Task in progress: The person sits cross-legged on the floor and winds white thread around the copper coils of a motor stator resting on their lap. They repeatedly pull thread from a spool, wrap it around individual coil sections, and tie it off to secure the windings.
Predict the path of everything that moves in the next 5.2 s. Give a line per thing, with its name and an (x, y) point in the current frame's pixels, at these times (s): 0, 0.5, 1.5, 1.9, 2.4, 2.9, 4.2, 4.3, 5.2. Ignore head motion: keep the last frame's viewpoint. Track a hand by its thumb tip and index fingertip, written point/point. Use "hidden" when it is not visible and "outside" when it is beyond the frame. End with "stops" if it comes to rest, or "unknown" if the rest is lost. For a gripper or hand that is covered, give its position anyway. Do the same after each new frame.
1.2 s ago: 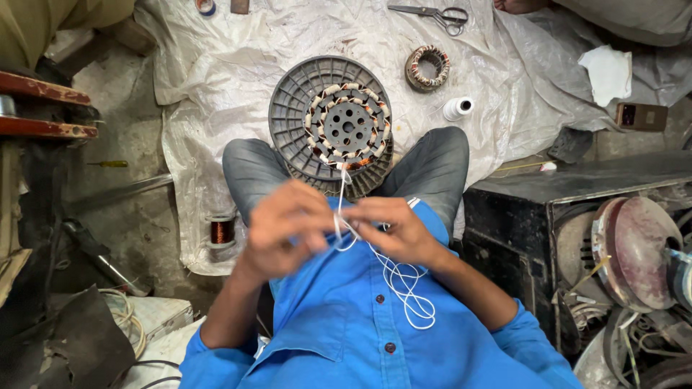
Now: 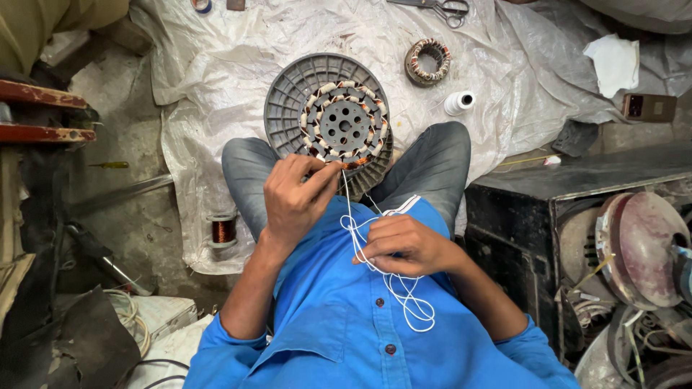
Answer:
length of white thread: (387, 265) (388, 269) (396, 266) (390, 272) (399, 247) (407, 232) (406, 198) (400, 197) (351, 207)
left hand: (337, 172)/(336, 163) (334, 174)/(333, 158) (336, 182)/(344, 174) (335, 175)/(340, 169) (360, 199)/(370, 186) (370, 226)/(372, 210) (339, 220)/(340, 207) (316, 215)/(317, 209) (294, 228)/(304, 222)
right hand: (373, 263)/(358, 260) (371, 279)/(356, 271) (395, 257)/(389, 252) (373, 267)/(372, 269) (457, 241)/(447, 235) (563, 143)/(563, 135) (464, 154)/(462, 154) (432, 177)/(432, 171) (392, 200)/(390, 192)

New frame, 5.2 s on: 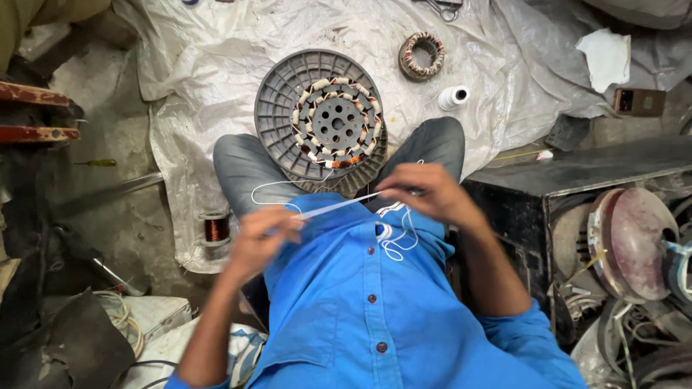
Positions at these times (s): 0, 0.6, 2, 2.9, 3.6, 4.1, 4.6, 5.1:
length of white thread: (344, 205) (341, 215) (280, 183) (287, 188) (260, 200) (267, 201) (267, 201) (258, 189)
left hand: (286, 227)/(297, 221) (346, 245)/(335, 210) (224, 196)/(229, 199) (196, 218)/(204, 224) (334, 212)/(338, 201) (353, 216)/(349, 208) (341, 211)/(340, 199) (335, 195)/(331, 193)
right hand: (385, 198)/(384, 190) (368, 224)/(368, 215) (398, 189)/(398, 183) (456, 154)/(457, 142) (370, 215)/(357, 207) (351, 226)/(347, 193) (376, 181)/(380, 174) (356, 201)/(356, 191)

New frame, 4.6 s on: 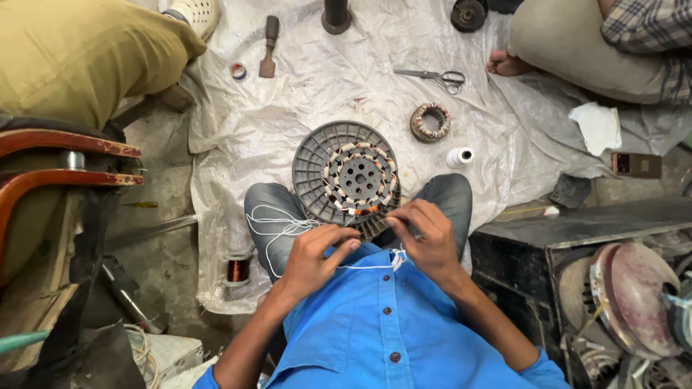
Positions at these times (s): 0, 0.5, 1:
left hand: (355, 243)/(354, 233) (351, 229)/(347, 227) (346, 220)/(339, 220)
right hand: (387, 217)/(391, 211) (369, 235)/(369, 226) (383, 210)/(386, 206)

